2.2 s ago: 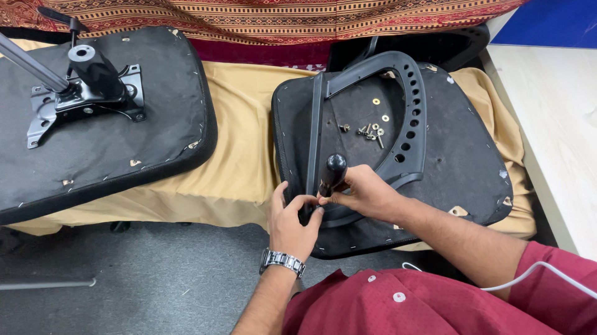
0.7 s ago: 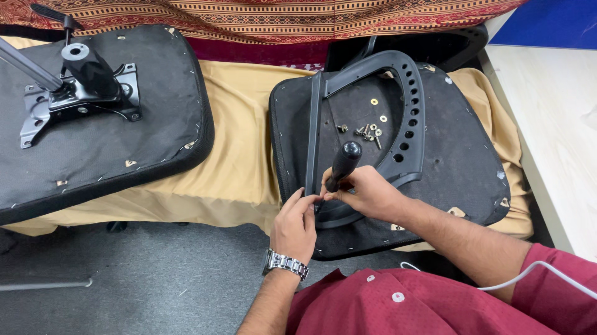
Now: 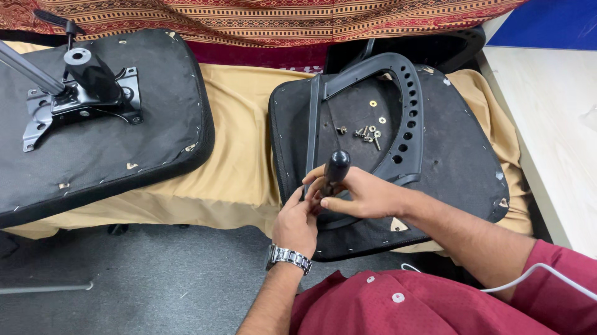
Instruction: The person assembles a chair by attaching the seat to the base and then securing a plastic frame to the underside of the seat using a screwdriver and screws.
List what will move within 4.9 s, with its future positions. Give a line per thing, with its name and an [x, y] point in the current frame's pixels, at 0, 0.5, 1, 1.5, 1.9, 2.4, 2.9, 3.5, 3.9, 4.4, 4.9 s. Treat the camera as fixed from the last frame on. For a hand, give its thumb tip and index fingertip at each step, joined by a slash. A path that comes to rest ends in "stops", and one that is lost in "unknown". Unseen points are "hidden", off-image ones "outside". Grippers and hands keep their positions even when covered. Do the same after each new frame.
black-handled screwdriver: [333, 174] [328, 171] [314, 173] [311, 174] [308, 172] [307, 174] [307, 174] [305, 179] [320, 166] [317, 173] [322, 171]
right hand: [323, 204]/[305, 182] [319, 206]/[315, 190] [315, 202]/[308, 188] [311, 205]/[307, 189] [310, 199]/[299, 184] [312, 198]/[300, 187] [315, 198]/[302, 185] [316, 198]/[306, 182] [320, 194]/[311, 187] [316, 200]/[310, 187] [315, 202]/[312, 191]

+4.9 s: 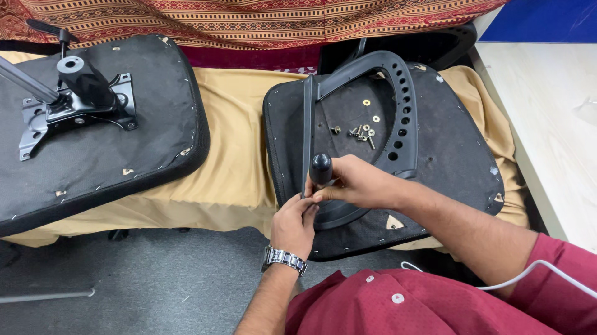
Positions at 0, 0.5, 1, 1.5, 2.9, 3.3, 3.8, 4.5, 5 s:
black-handled screwdriver: [321, 171] [326, 164] [327, 165] [319, 180] [302, 194] [305, 192] [303, 197] [302, 194] [310, 183]
right hand: [315, 202]/[312, 192] [319, 193]/[315, 182] [319, 196]/[315, 186] [313, 211]/[310, 194] [319, 209]/[300, 196] [309, 217]/[306, 193] [304, 225]/[308, 199] [306, 223]/[308, 195] [308, 213]/[312, 191]

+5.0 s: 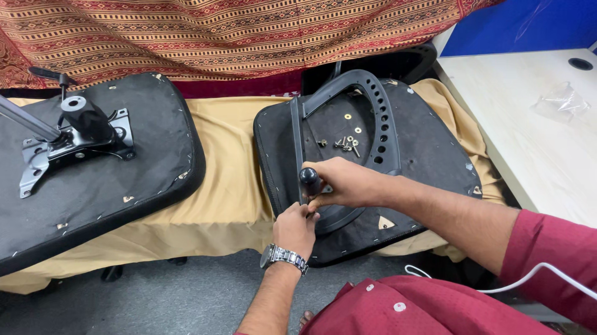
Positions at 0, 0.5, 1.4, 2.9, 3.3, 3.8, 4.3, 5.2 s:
right hand: [310, 211]/[312, 190] [313, 210]/[305, 200] [311, 208]/[296, 197] [312, 210]/[307, 189] [309, 210]/[308, 196] [314, 209]/[296, 188] [311, 221]/[316, 197] [319, 205]/[306, 193]

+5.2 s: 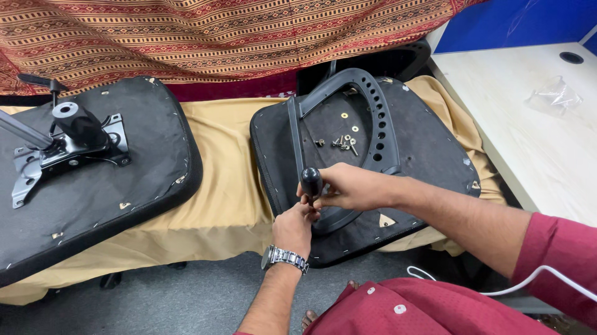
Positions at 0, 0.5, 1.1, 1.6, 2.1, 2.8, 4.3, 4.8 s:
right hand: [316, 207]/[302, 195] [316, 211]/[310, 200] [311, 215]/[312, 196] [311, 212]/[308, 195] [310, 212]/[310, 192] [310, 222]/[310, 199] [309, 214]/[296, 195] [311, 215]/[297, 202]

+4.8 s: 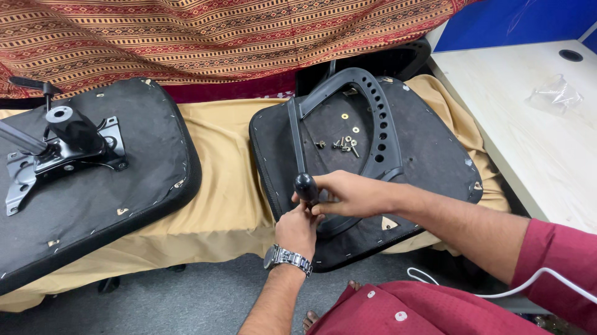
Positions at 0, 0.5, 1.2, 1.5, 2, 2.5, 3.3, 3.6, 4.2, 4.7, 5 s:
black-handled screwdriver: [306, 189] [315, 193] [318, 196] [310, 198] [315, 197] [320, 187] [308, 194] [311, 191] [306, 199] stops
right hand: [315, 215]/[300, 202] [314, 222]/[306, 208] [316, 225]/[320, 204] [317, 220]/[313, 204] [317, 226]/[317, 208] [318, 220]/[318, 198] [315, 216]/[308, 204] [310, 219]/[316, 193] [312, 225]/[301, 205] [317, 220]/[308, 198] [313, 226]/[318, 199]

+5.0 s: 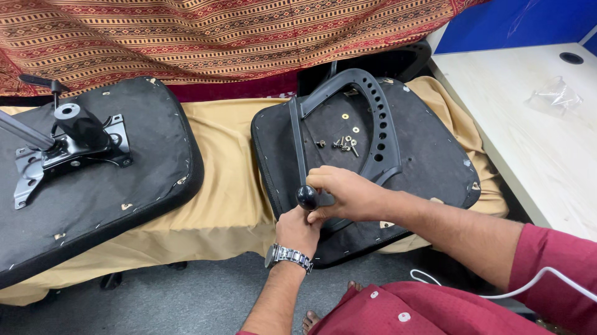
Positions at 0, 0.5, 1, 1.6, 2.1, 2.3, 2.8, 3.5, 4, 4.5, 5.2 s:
black-handled screwdriver: [307, 197] [310, 192] [316, 193] [314, 187] [316, 185] [310, 180] [331, 164] [400, 139] [416, 140] [383, 132] [371, 141]
black plastic armrest frame with holes: [382, 130] [383, 130] [381, 128] [383, 130] [385, 130] [384, 130] [385, 126] [388, 126] [402, 132] [411, 120] [412, 126]
left hand: [318, 214]/[314, 207] [319, 213]/[313, 212] [315, 211]/[314, 208] [315, 209]/[314, 208] [316, 212]/[317, 212] [314, 209]/[315, 213] [319, 209]/[300, 189] [307, 196]/[300, 187] [311, 193]/[305, 184] [307, 190]/[299, 180] [304, 193]/[291, 174]
right hand: [312, 223]/[317, 196] [309, 219]/[313, 195] [309, 223]/[313, 197] [308, 218]/[314, 195] [310, 219]/[317, 191] [311, 215]/[311, 190] [313, 190]/[322, 182] [387, 152]/[404, 153] [405, 152]/[421, 149] [384, 147]/[382, 146] [374, 155]/[379, 150]

